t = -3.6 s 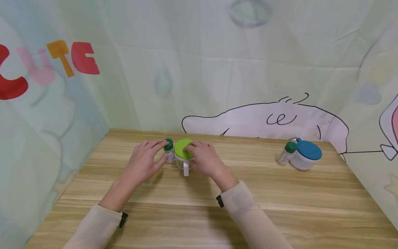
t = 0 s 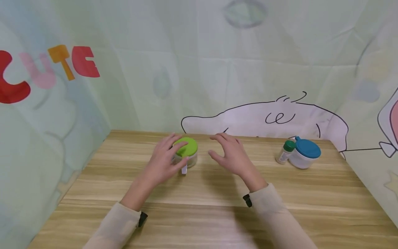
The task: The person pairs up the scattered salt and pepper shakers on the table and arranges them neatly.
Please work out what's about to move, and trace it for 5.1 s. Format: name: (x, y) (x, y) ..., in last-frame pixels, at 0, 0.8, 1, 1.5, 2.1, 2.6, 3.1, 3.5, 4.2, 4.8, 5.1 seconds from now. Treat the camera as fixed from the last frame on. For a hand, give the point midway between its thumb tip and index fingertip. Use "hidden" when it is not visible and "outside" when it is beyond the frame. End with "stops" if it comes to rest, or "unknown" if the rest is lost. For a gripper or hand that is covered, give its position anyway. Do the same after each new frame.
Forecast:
left hand: (181, 150) (195, 154) (198, 155) (200, 156) (202, 160) (209, 161) (217, 162) (227, 162) (247, 159) (264, 159) (268, 159)
right hand: (203, 144) (237, 146) (247, 144) (269, 144) (290, 143) (296, 144) stops

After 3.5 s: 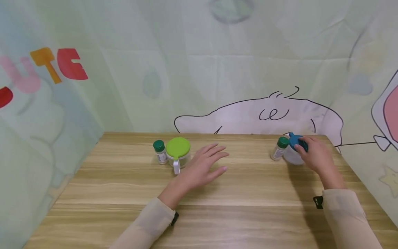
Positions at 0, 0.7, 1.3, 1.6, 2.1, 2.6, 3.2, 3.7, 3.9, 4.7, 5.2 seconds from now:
small shaker with green cap: (280, 148) (280, 148) (280, 148) (280, 148) (280, 148) (280, 148) (281, 148) (281, 147) (281, 149) (276, 154) (265, 151)
left hand: (220, 161) (240, 158) (257, 157) (261, 157) (266, 155) (271, 151) (277, 146) (276, 143) (278, 144) (275, 146) (264, 143)

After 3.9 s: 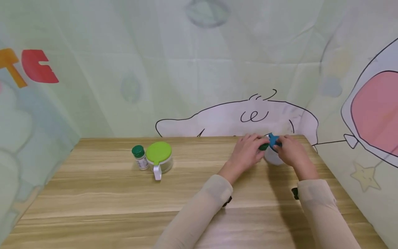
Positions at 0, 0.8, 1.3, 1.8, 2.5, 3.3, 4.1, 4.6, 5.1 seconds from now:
small shaker with green cap: (261, 149) (257, 155) (246, 153) (234, 152) (222, 153) (216, 155) stops
left hand: (259, 145) (256, 148) (245, 145) (231, 144) (219, 146) (213, 146) (210, 149) stops

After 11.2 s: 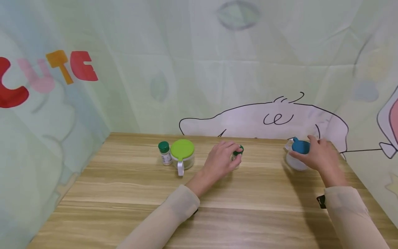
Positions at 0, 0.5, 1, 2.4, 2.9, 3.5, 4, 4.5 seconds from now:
seasoning jar with blue lid: (299, 155) (299, 155) (298, 154) (270, 155) (262, 156) (254, 156) stops
right hand: (291, 144) (293, 145) (294, 144) (261, 145) (253, 145) (246, 145) (242, 145) (242, 146)

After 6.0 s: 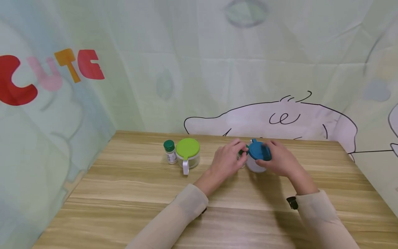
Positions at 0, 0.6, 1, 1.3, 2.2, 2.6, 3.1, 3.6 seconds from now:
right hand: (251, 152) (250, 154) (251, 156) (252, 157) (251, 155) (252, 156) (252, 156) (253, 160)

